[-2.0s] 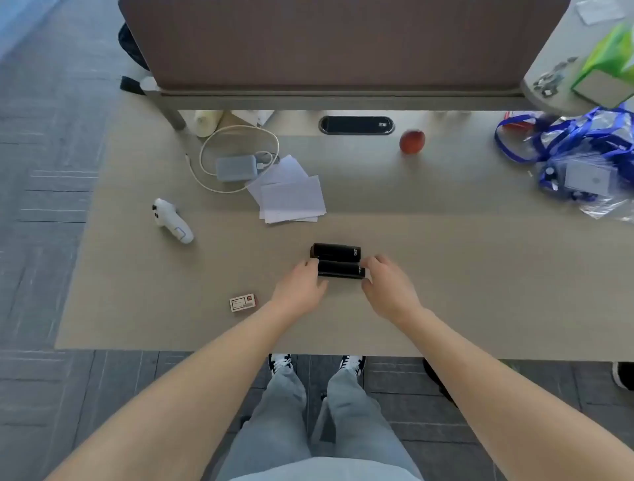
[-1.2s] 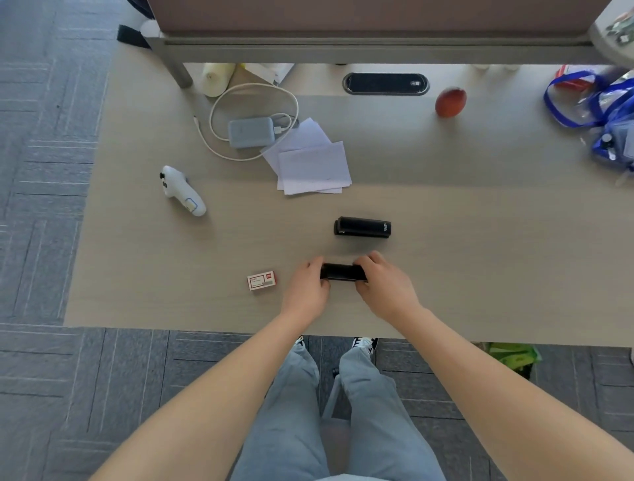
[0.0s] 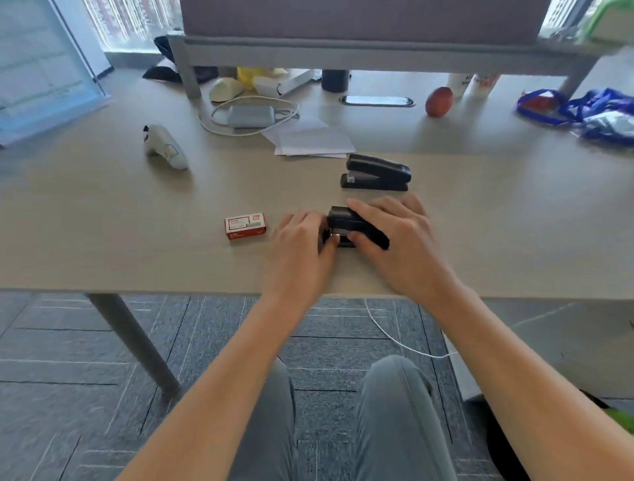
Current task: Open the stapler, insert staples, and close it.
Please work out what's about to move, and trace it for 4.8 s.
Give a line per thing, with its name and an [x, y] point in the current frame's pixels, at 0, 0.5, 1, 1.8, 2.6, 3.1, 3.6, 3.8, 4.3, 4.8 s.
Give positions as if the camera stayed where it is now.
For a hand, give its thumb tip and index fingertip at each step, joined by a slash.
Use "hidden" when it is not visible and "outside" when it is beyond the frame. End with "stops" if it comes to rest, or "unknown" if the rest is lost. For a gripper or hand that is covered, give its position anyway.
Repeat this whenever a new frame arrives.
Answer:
black stapler: [354, 228] [315, 211] [325, 224] [335, 217] stops
red and white staple box: [245, 225] [245, 225] [245, 225] hidden [247, 227] [259, 228] stops
silver staple strip: hidden hidden hidden hidden hidden hidden hidden hidden [268, 219] [305, 184]
left hand: [333, 235]/[328, 230] [312, 224]/[308, 217] [316, 227]/[311, 226] [264, 223]/[269, 206] [233, 216]/[237, 212] [253, 232]/[260, 217] [252, 232]/[257, 217] [252, 230]/[258, 217] [251, 232]/[257, 215] [250, 228]/[248, 202]
right hand: [353, 233]/[352, 202] [330, 224]/[331, 197] [359, 199]/[368, 181] [318, 220]/[318, 232] [256, 233]/[253, 218] [271, 234]/[269, 220] [279, 215]/[277, 219] [260, 216]/[278, 222] [267, 213]/[278, 220] [309, 181]/[309, 179]

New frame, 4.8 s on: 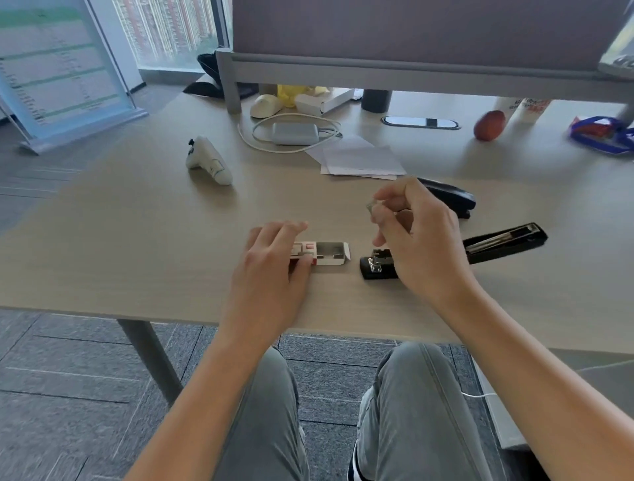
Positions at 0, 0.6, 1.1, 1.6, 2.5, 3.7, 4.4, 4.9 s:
black stapler: [426, 256] [440, 266] [438, 258] [436, 258] [436, 259] [430, 259] [430, 260] [421, 261]
red and white staple box: [312, 253] [299, 254] stops
silver staple strip: [372, 207] [443, 226] [451, 228] [448, 242] [445, 249] [438, 248] [435, 251] hidden
left hand: [306, 253]/[304, 225] [403, 276]/[394, 243] [377, 267]/[381, 235] [374, 269]/[380, 237] [375, 268]/[381, 235] [380, 265]/[379, 230] [381, 265]/[378, 237] [379, 263]/[379, 239]
right hand: [378, 205]/[376, 203] [449, 226]/[442, 217] [447, 241]/[449, 222] [451, 250]/[439, 238] [450, 255]/[440, 248] [446, 243]/[434, 236] [451, 250]/[432, 246] [421, 257]/[401, 247]

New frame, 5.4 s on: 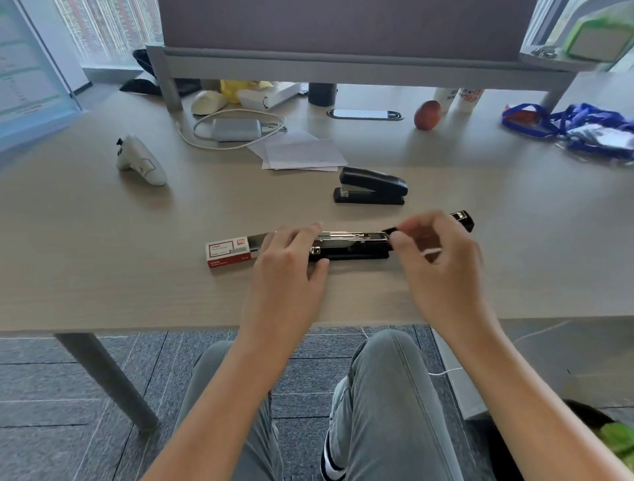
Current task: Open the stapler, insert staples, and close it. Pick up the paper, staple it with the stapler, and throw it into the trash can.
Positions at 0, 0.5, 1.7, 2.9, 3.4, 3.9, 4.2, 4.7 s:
black stapler: [352, 245] [378, 242] [354, 221] [340, 200] [370, 212] [390, 219] stops
white paper sheets: [304, 155] [304, 155] [304, 155] [312, 116] [316, 151] [321, 182] [317, 181] [317, 187]
left hand: [324, 257]/[318, 221] [326, 252]/[331, 220] [308, 197]/[311, 169] [269, 121]/[283, 110] [274, 159]/[291, 147] [276, 183]/[301, 166] [273, 181]/[299, 161] [279, 181]/[304, 163]
right hand: [396, 233]/[397, 231] [435, 214]/[435, 209] [360, 229]/[362, 213] [339, 214]/[339, 190] [365, 190]/[359, 213] [386, 175]/[364, 208] stops

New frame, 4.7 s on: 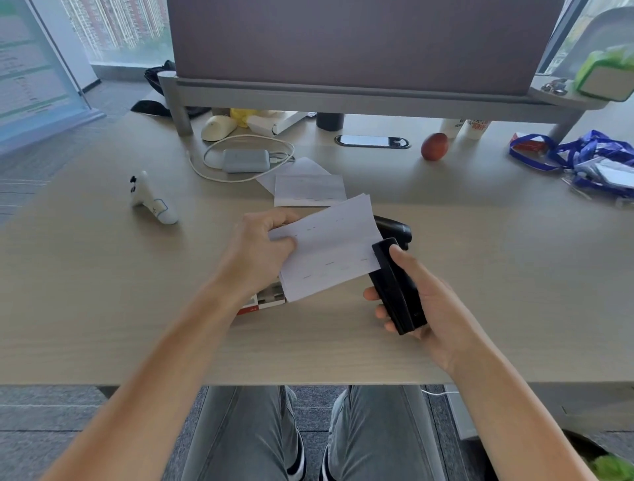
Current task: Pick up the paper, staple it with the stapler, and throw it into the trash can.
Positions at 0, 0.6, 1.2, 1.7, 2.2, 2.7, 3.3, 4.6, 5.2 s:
white paper sheets: [326, 246] [334, 240] [330, 236] [317, 235] [315, 232] [357, 239] [435, 281] outside outside
left hand: [289, 239]/[314, 223] [311, 235]/[309, 230] [341, 257]/[344, 246] [324, 252]/[328, 240] [314, 244]/[317, 232] [338, 218]/[317, 222] [396, 250]/[412, 275] outside outside
right hand: [392, 246]/[370, 273] [393, 238]/[376, 269] [389, 236]/[373, 269] [386, 242]/[378, 278] [390, 294]/[388, 276] [417, 244]/[412, 248] [534, 292]/[510, 297] outside outside

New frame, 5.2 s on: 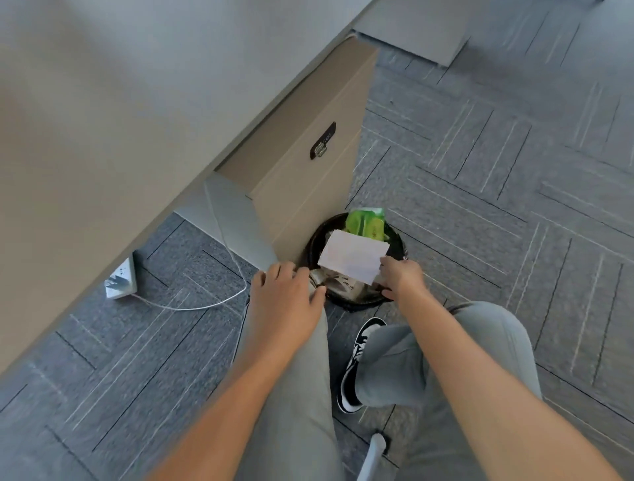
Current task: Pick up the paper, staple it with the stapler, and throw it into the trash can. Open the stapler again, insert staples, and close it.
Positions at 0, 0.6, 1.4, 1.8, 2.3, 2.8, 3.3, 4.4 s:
white paper sheets: [353, 256] [334, 259] stops
left hand: [321, 286]/[304, 281] [246, 321]/[227, 281] outside outside outside outside outside outside
right hand: [383, 260]/[383, 267] [285, 229]/[278, 240] outside outside outside outside outside outside

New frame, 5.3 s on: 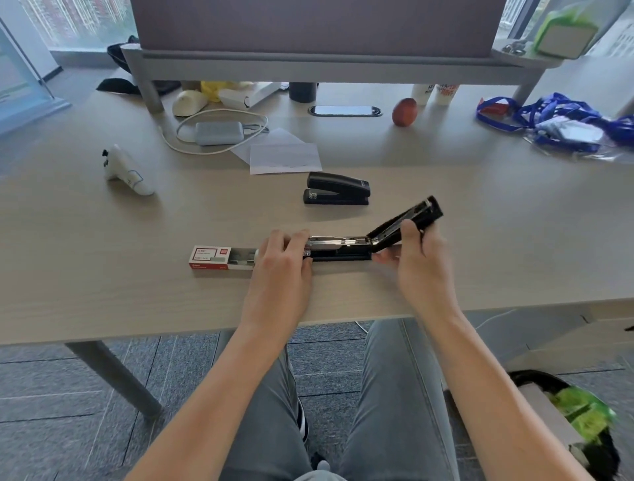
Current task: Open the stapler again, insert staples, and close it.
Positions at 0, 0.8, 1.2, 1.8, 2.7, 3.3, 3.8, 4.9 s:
black stapler: [347, 246] [362, 241] stops
red and white staple box: [215, 258] [243, 258] [226, 259] [231, 258] [227, 259] [228, 258] [227, 258] [242, 257]
left hand: [307, 260]/[307, 230] [242, 260]/[238, 233] [228, 276]/[221, 241] [228, 268]/[219, 243] [225, 268]/[209, 245] [225, 267]/[210, 243] [224, 267]/[211, 244] [241, 256]/[228, 226]
right hand: [407, 223]/[396, 228] [296, 260]/[292, 257] [246, 269]/[245, 240] [257, 254]/[251, 250] [248, 251]/[227, 255] [250, 257]/[239, 259] [238, 256]/[229, 259] [277, 227]/[276, 225]

